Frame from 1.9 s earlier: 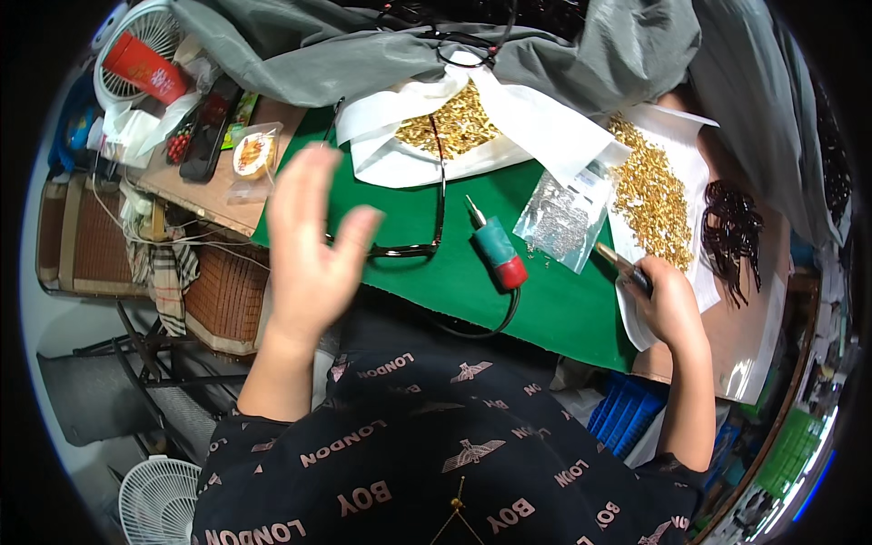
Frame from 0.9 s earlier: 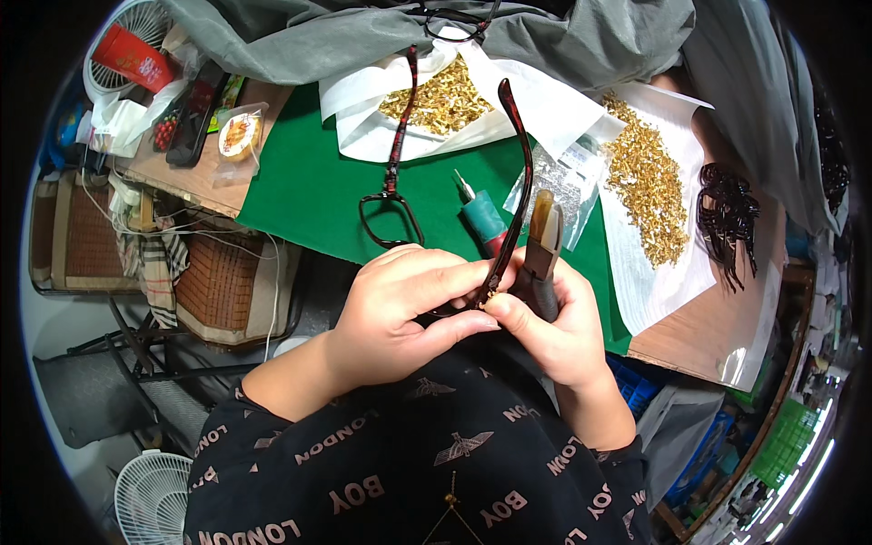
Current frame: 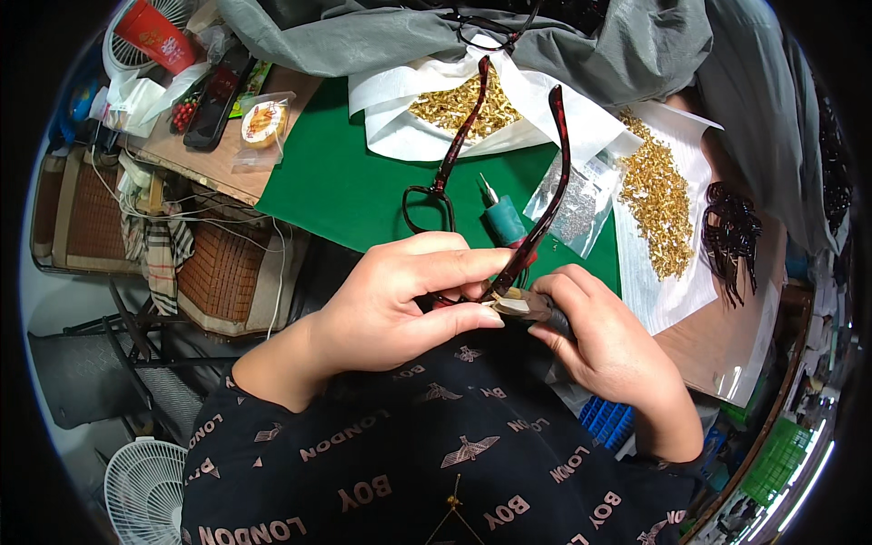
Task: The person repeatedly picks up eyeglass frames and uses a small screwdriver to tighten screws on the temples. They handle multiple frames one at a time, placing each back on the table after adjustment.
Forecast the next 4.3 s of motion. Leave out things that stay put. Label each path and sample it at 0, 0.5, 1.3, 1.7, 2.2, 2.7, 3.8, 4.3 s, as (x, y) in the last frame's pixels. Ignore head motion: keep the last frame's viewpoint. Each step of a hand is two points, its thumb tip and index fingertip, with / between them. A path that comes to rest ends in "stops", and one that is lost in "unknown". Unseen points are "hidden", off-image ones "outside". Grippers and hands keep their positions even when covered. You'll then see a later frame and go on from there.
dark red tortoiseshell eyeglass frame: (456, 232) (462, 241) (472, 368) (446, 308) (473, 325) (466, 304) (490, 313) (459, 294)
black-handled pliers: (531, 308) (522, 313) (592, 397) (652, 288) stops
teal and red electric screwdriver: (504, 221) (504, 221) (504, 221) (504, 221) (587, 294) (564, 293) (531, 275) (533, 276)
left hand: (484, 327)/(516, 258) (490, 334)/(520, 262) (367, 231)/(401, 270) (287, 267)/(340, 255) (358, 250)/(403, 270) (370, 243)/(434, 221) (454, 234)/(502, 229) (442, 235)/(493, 220)
right hand: (542, 335)/(540, 296) (523, 338)/(541, 312) (578, 401)/(576, 366) (539, 271)/(565, 222) (575, 306)/(580, 275) (556, 291)/(543, 251) (505, 296)/(491, 253) (500, 294)/(487, 265)

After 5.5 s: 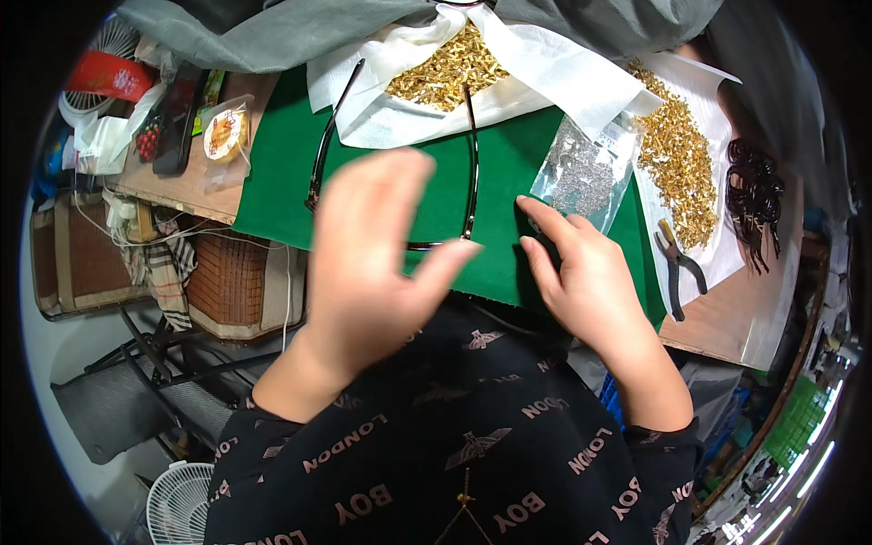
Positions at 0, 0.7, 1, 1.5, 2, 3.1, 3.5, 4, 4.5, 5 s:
dark red tortoiseshell eyeglass frame: (429, 243) (407, 245) (407, 247) (430, 234) (435, 237) (453, 287) (461, 342) (179, 142) (217, 155) (217, 155)
dark red tortoiseshell eyeglass frame: outside outside outside outside outside outside outside outside outside (228, 217)
teal and red electric screwdriver: (545, 243) (553, 262) (560, 263) (559, 305) (584, 333) (507, 286) (577, 364) (578, 280) (576, 255) (587, 267)
left hand: (455, 248)/(428, 163) (473, 325)/(474, 273) (472, 327)/(472, 275) (473, 311)/(488, 255) (417, 382)/(423, 328) (420, 235)/(473, 201) (425, 431)/(450, 382) (290, 70)/(274, 57) outside (61, 256)/(104, 97)
right hand: (531, 245)/(530, 205) (543, 259)/(534, 218) (551, 257)/(541, 219) (551, 320)/(526, 265) (568, 350)/(535, 285) (482, 295)/(468, 256) (546, 359)/(521, 314) (561, 282)/(563, 252) (572, 257)/(577, 221) (450, 105)/(450, 95)

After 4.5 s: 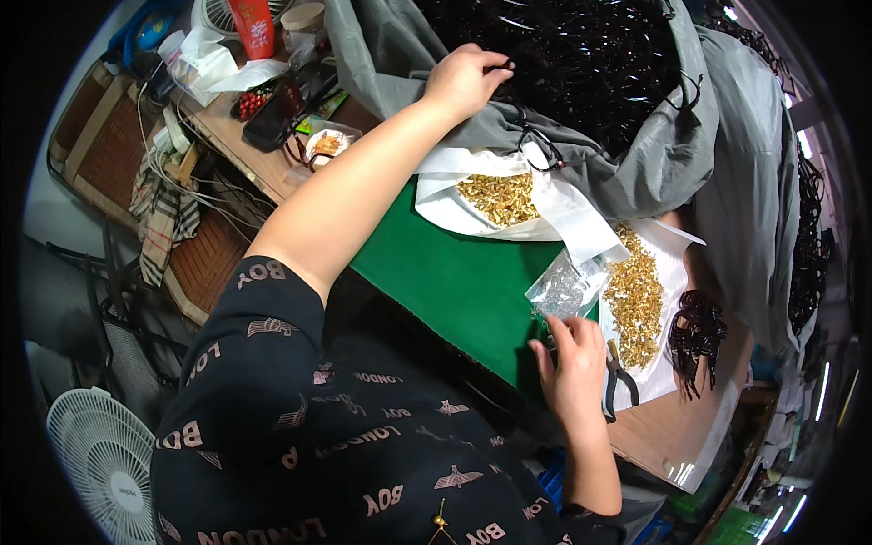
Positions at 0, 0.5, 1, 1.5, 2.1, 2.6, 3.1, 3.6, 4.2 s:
dark red tortoiseshell eyeglass frame: (529, 132) (380, 211) (423, 257) (447, 300) (453, 259) (466, 273) (481, 300) (489, 308) (442, 296)
black-handled pliers: (617, 377) (617, 377) (617, 377) (617, 377) (620, 366) (653, 377) (539, 364) (521, 367) (623, 305)
teal and red electric screwdriver: (546, 341) (555, 347) (565, 353) stops
left hand: (505, 74)/(501, 62) (292, 130)/(354, 66) (454, 304)/(479, 236) (498, 352)/(530, 301) (483, 327)/(512, 287) (505, 339)/(534, 291) (509, 371)/(561, 308) (514, 373)/(564, 310) (408, 211)/(441, 201)
right hand: (540, 346)/(551, 320) (491, 214)/(494, 207) (537, 227)/(536, 218) (520, 347)/(540, 338) (619, 362)/(638, 356) (633, 395)/(644, 385) (551, 386)/(560, 356) (535, 386)/(553, 364) (615, 317)/(621, 317)

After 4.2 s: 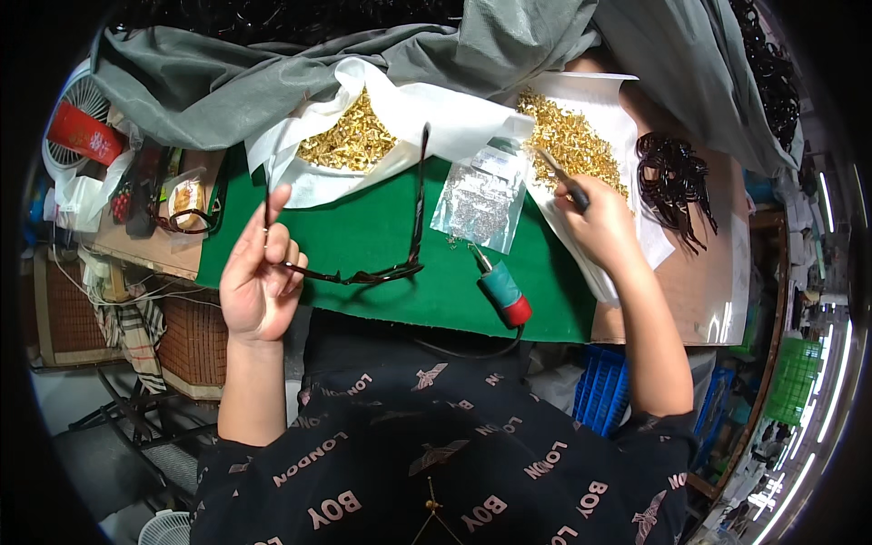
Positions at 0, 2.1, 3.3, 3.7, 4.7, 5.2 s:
dark red tortoiseshell eyeglass frame: (347, 275) (384, 289) (407, 335) (360, 381) (373, 347) (343, 297)
black-handled pliers: (567, 183) (494, 278) (521, 368) (591, 254) stops
teal and red electric screwdriver: (503, 290) (503, 290) (503, 290) (503, 290) (459, 275) (466, 284)
left hand: (252, 224)/(287, 189) (429, 341)/(437, 291) (304, 247)/(310, 191) (254, 248)/(309, 247) (260, 333)/(288, 342) (258, 276)/(278, 274)
right hand: (560, 200)/(567, 197) (439, 323)/(448, 298) (504, 376)/(503, 352) (579, 277)/(592, 238) (473, 286)/(468, 254) (473, 287)/(460, 255)

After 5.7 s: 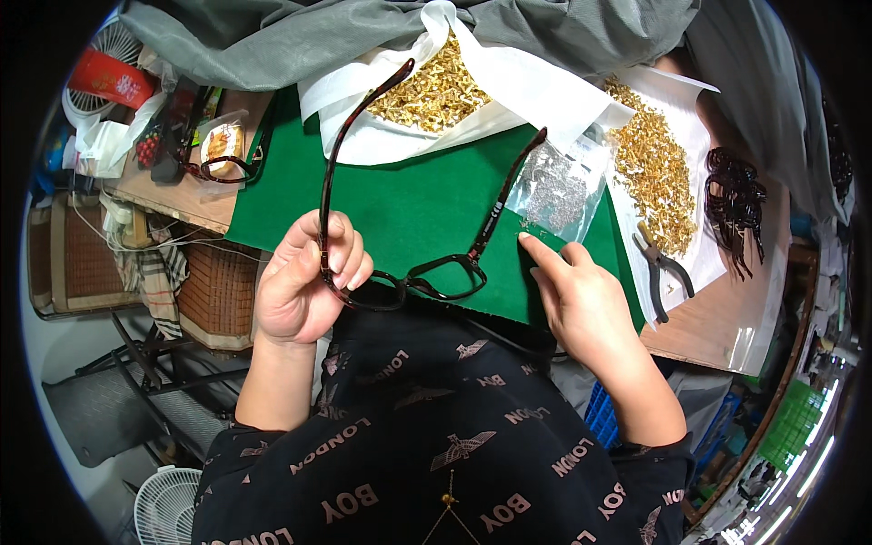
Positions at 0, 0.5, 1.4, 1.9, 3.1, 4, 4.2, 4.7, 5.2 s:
dark red tortoiseshell eyeglass frame: (405, 282) (479, 326) (437, 297) (394, 253) (414, 299) (470, 314) (435, 303) (439, 299) (163, 272)
teal and red electric screwdriver: (548, 283) (528, 304) (478, 288) (552, 275) (543, 283) (499, 289) (481, 284) (467, 286) (556, 294)
left hand: (303, 249)/(337, 232) (422, 240)/(471, 226) (414, 235)/(459, 219) (330, 189)/(315, 144) (264, 325)/(316, 234) (394, 229)/(447, 208) (390, 234)/(440, 214) (402, 230)/(450, 211) (228, 251)/(212, 228)
right hand: (538, 276)/(529, 241) (518, 315)/(498, 273) (479, 293)/(469, 261) (541, 282)/(543, 247) (532, 279)/(528, 243) (490, 301)/(464, 259) (460, 290)/(441, 260) (459, 290)/(454, 260) (538, 287)/(525, 246)

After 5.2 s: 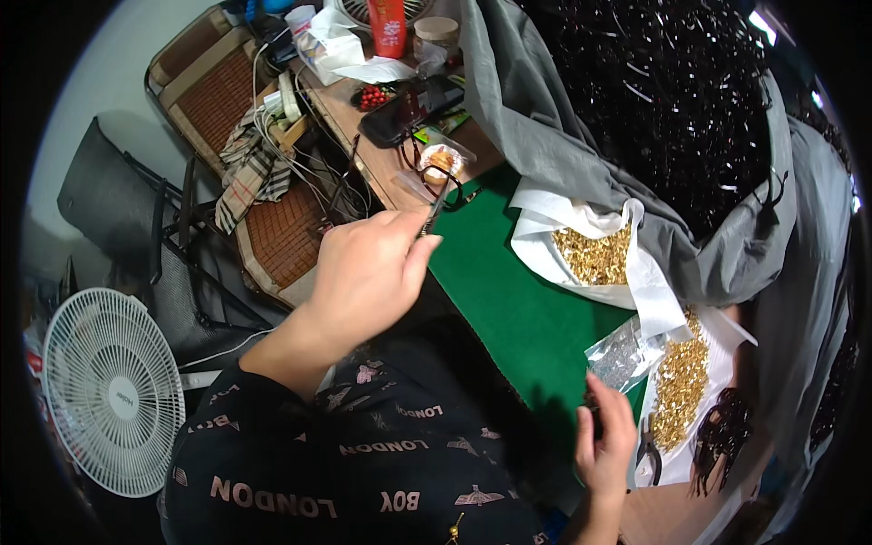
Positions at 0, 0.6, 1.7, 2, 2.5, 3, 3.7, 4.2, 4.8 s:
dark red tortoiseshell eyeglass frame: (375, 204) (437, 220) stops
dark red tortoiseshell eyeglass frame: hidden hidden (752, 207) (689, 218) (591, 261) (294, 263) (411, 252) (492, 282) (528, 353)
dark red tortoiseshell eyeglass frame: hidden hidden (788, 304) (657, 314) (703, 238) (757, 105) hidden hidden hidden
teal and red electric screwdriver: (594, 416) (576, 412) (596, 414) (602, 420) stops
left hand: (428, 241)/(426, 216) (613, 167)/(616, 147) (709, 175)/(734, 195) (654, 152)/(688, 175) (590, 211)/(638, 224) (273, 133)/(312, 103) (366, 325)/(400, 179) (492, 359)/(525, 289) (545, 418)/(590, 388)
right hand: (580, 409)/(591, 378) (555, 405)/(572, 385) (583, 413)/(603, 399) (599, 338)/(617, 314) (710, 318)/(686, 311) (774, 119)/(769, 123) (577, 282)/(583, 270) (576, 285)/(579, 282) (560, 413)/(586, 410)

